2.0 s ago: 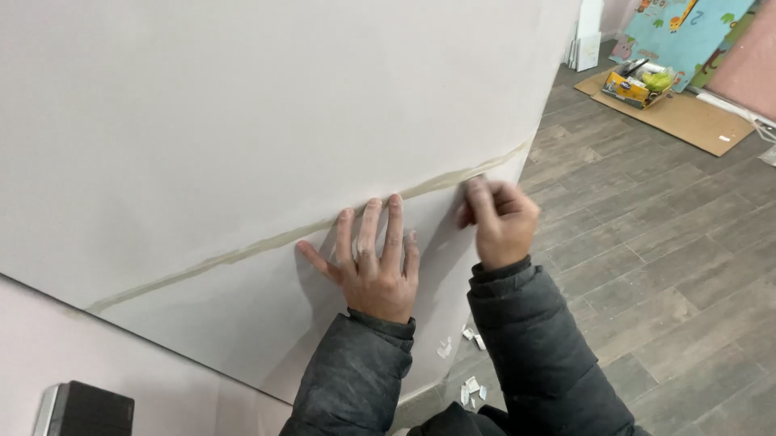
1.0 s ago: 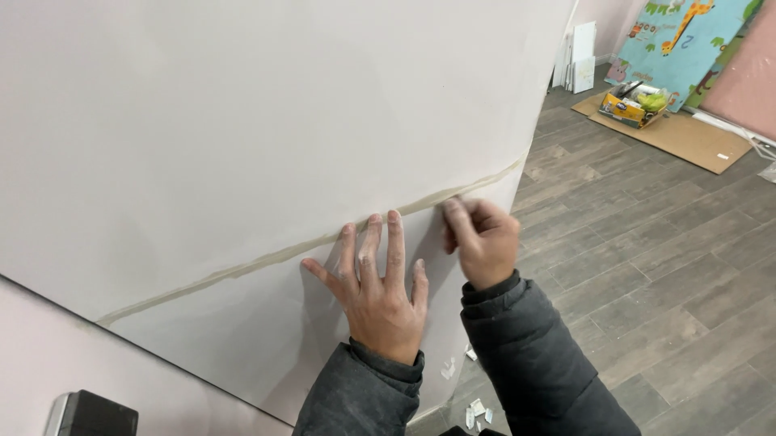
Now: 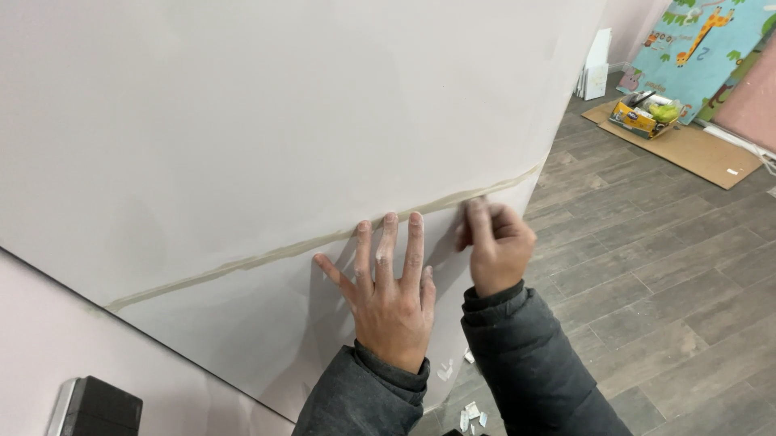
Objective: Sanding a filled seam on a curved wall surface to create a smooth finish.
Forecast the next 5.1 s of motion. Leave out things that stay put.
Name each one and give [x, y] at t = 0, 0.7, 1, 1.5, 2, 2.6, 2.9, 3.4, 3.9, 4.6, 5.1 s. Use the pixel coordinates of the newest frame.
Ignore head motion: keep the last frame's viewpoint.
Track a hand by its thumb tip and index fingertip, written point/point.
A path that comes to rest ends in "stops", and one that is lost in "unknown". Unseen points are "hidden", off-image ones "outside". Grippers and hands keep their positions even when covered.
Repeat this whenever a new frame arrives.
small folded piece of sandpaper: [474, 205] [477, 198] [445, 210] [483, 192] [488, 193] [482, 197] [470, 205] [493, 195] [427, 216] [496, 197] [484, 198]
left hand: [421, 263]/[418, 217] [420, 265]/[416, 217] [418, 264]/[413, 219] [422, 266]/[413, 219] [423, 265]/[411, 219] [423, 264]/[413, 219] [423, 265]/[410, 222] [427, 262]/[413, 222] [359, 280]/[341, 271] [373, 272]/[371, 243] [372, 270]/[382, 231]
right hand: [475, 200]/[465, 224] [478, 195]/[469, 220] [442, 210]/[438, 222] [484, 186]/[473, 210] [488, 189]/[478, 204] [483, 194]/[474, 212] [469, 204]/[462, 223] [498, 188]/[485, 210] [426, 214]/[426, 231] [498, 192]/[489, 215] [486, 193]/[478, 214]

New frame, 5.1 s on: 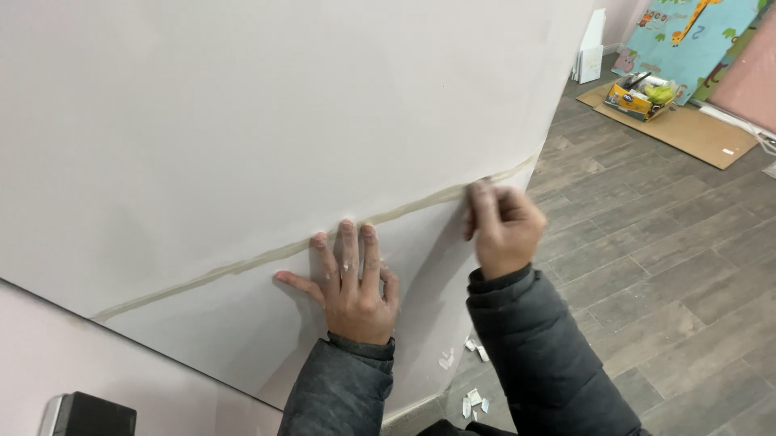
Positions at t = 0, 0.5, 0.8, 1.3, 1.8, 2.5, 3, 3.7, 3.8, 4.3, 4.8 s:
small folded piece of sandpaper: [478, 188] [446, 209] [457, 202] [450, 197] [448, 199] [485, 187] [470, 187] [477, 187] [435, 201] [478, 183] [482, 181]
right hand: [479, 182]/[471, 204] [444, 202]/[445, 225] [455, 195]/[454, 217] [453, 192]/[448, 220] [450, 192]/[443, 221] [489, 180]/[477, 203] [470, 183]/[454, 207] [478, 182]/[464, 207] [437, 196]/[427, 221] [480, 179]/[464, 206] [482, 176]/[465, 211]

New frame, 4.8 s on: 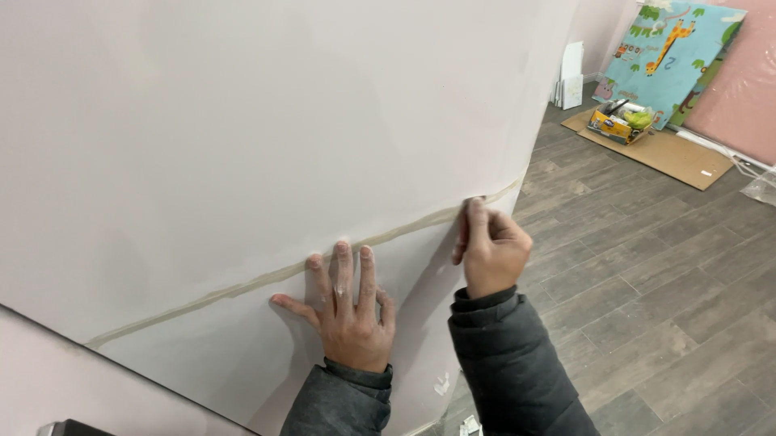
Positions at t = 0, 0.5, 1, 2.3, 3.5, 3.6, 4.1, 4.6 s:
small folded piece of sandpaper: [474, 205] [425, 224] [471, 207] [442, 228] [452, 257] [438, 286] [440, 297] [451, 305]
left hand: [366, 285]/[367, 249] [369, 284]/[367, 249] [368, 284]/[367, 250] [370, 286]/[370, 252] [399, 306]/[377, 276] [416, 301]/[392, 264] [417, 294]/[425, 282] [432, 301]/[436, 290]
right hand: [474, 199]/[459, 234] [427, 216]/[420, 259] [474, 200]/[459, 243] [442, 223]/[433, 260] [453, 255]/[446, 276] [441, 281]/[432, 295] [441, 299]/[440, 307] [456, 304]/[454, 320]

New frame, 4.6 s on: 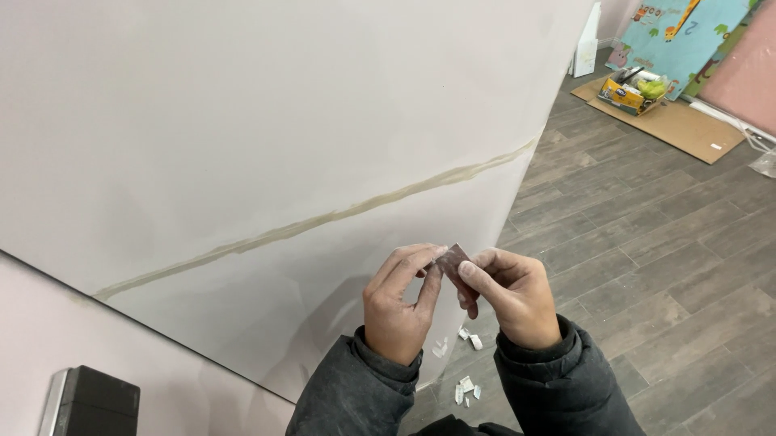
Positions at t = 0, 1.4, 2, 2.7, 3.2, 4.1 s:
small folded piece of sandpaper: [457, 266] [461, 283] [450, 273] [495, 187] [500, 184] [480, 190]
left hand: [439, 262]/[444, 251] [446, 268]/[448, 242] [435, 263]/[438, 267] [424, 260]/[423, 244] [424, 260]/[424, 246] [423, 257]/[422, 239]
right hand: [463, 266]/[460, 282] [460, 277]/[444, 286] [455, 259]/[452, 248] [482, 174]/[480, 184] [496, 167]/[505, 182] [466, 174]/[477, 187]

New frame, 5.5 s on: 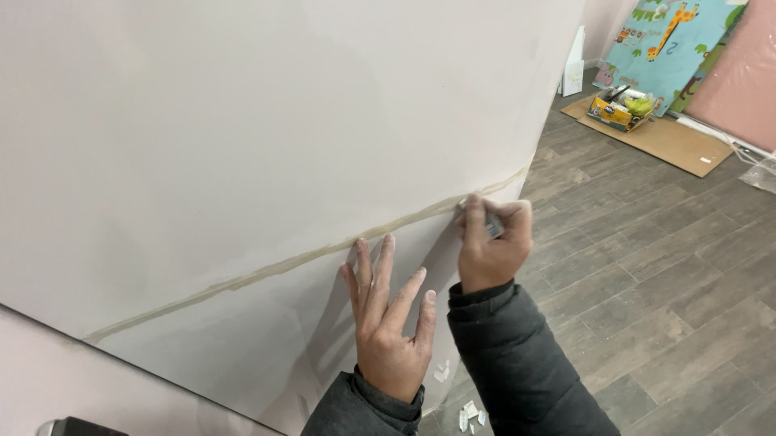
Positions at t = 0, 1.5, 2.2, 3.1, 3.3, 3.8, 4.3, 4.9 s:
small folded piece of sandpaper: [483, 216] [455, 236] [459, 230] [451, 239] [476, 232] [489, 219] [494, 214] [467, 228]
left hand: [425, 290]/[428, 271] [415, 293]/[389, 261] [396, 298]/[377, 266] [397, 298]/[379, 267] [397, 299]/[380, 268] [397, 299]/[381, 268] [398, 298]/[380, 265] [415, 289]/[405, 259]
right hand: [475, 198]/[483, 214] [437, 220]/[447, 228] [443, 213]/[453, 221] [432, 223]/[442, 229] [460, 215]/[471, 227] [473, 201]/[482, 212] [481, 193]/[489, 212] [447, 212]/[456, 216]

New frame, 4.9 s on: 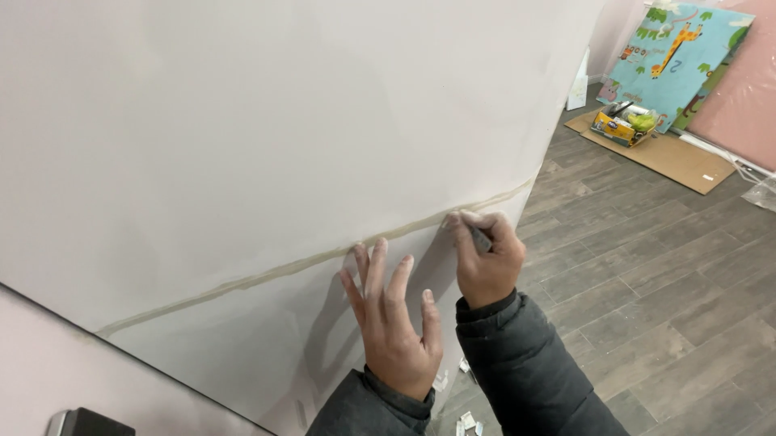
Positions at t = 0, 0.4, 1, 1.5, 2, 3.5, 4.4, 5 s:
small folded piece of sandpaper: [473, 234] [510, 215] [500, 219] [515, 214] [491, 224] [516, 218] [490, 226] [472, 231]
left hand: [421, 293]/[412, 262] [418, 275]/[420, 244] [423, 277]/[420, 243] [424, 278]/[421, 243] [436, 278]/[434, 239] [431, 278]/[429, 245] stops
right hand: [454, 218]/[462, 222] [501, 193]/[508, 213] [487, 197]/[493, 215] [505, 193]/[509, 208] [483, 205]/[489, 212] [505, 196]/[509, 210] [480, 203]/[485, 220] [458, 214]/[464, 222]

